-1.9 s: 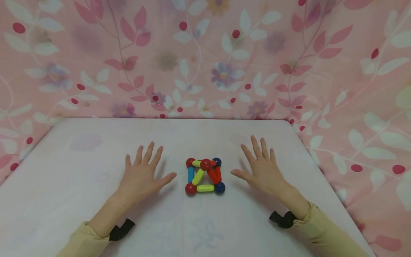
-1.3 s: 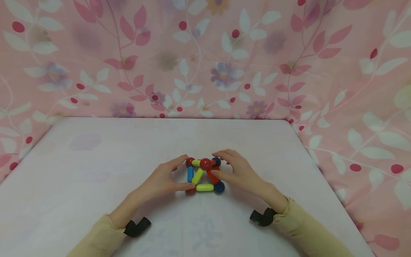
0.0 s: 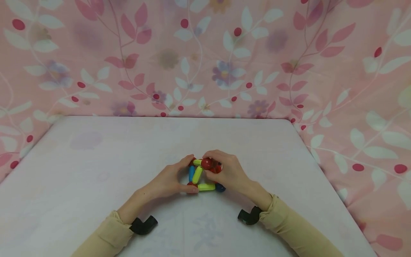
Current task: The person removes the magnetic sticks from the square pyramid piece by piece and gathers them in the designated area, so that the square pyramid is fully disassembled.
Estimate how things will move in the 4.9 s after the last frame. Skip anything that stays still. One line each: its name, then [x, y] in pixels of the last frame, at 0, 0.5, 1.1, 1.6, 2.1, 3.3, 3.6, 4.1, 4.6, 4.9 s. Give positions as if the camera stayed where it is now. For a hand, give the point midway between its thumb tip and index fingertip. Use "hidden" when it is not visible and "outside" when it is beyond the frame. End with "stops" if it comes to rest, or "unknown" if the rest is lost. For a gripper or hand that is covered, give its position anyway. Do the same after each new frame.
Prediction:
red magnetic ball: [207, 163] [208, 163] [219, 161] [230, 160] [232, 159] [237, 151] [238, 143] [238, 137] [238, 133] [238, 133]
red magnetic stick: hidden [216, 176] [220, 175] [225, 174] stops
right hand: [202, 167] [203, 166] [214, 164] [226, 162] [230, 162] [234, 153] [236, 145] [237, 138] [236, 134] [236, 134]

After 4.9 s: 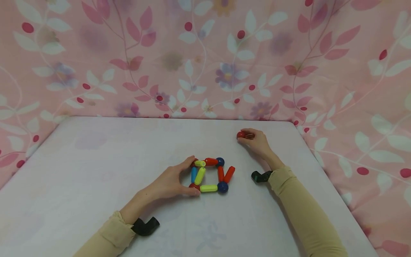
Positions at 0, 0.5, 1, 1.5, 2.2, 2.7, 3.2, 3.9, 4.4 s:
right hand: [239, 135] [239, 135] [241, 135] [246, 138] [226, 166] [223, 179] [225, 181] stops

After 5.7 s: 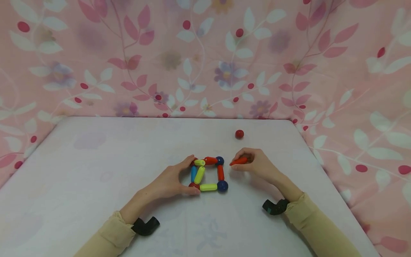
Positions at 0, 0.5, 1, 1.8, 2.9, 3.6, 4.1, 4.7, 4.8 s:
red magnetic stick: [239, 161] [240, 133] [243, 128] [247, 134] [242, 142] stops
right hand: [232, 164] [237, 132] [242, 125] [244, 133] [245, 140] [245, 140] [246, 140] [249, 129] [247, 128]

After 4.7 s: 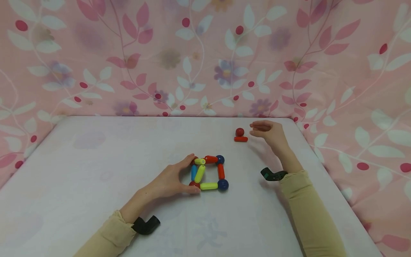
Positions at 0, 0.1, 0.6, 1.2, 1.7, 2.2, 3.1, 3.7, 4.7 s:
red magnetic stick: [211, 158] [211, 158] [211, 158] [211, 158] [211, 158] [216, 156] [232, 156] [232, 156] [242, 135]
right hand: [250, 127] [247, 127] [216, 149] [210, 161] [210, 163] [213, 161] [224, 160] [224, 160] [234, 138]

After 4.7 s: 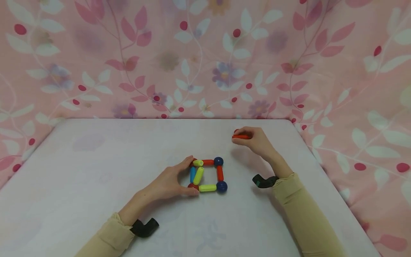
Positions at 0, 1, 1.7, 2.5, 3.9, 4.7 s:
red magnetic stick: [240, 136] [248, 139] [243, 147] stops
right hand: [232, 139] [246, 139] [244, 146] [246, 145] [246, 144] [208, 151]

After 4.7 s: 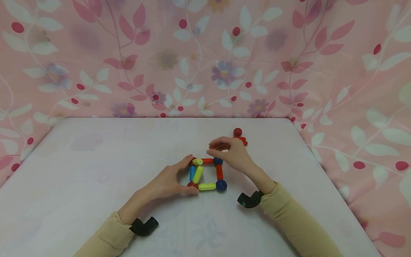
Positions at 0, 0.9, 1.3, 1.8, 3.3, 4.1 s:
yellow magnetic stick: [197, 162] [199, 160] [201, 160] [203, 159] [234, 137] [243, 141]
right hand: [208, 150] [200, 160] [202, 158] [202, 161] [234, 137] [246, 139]

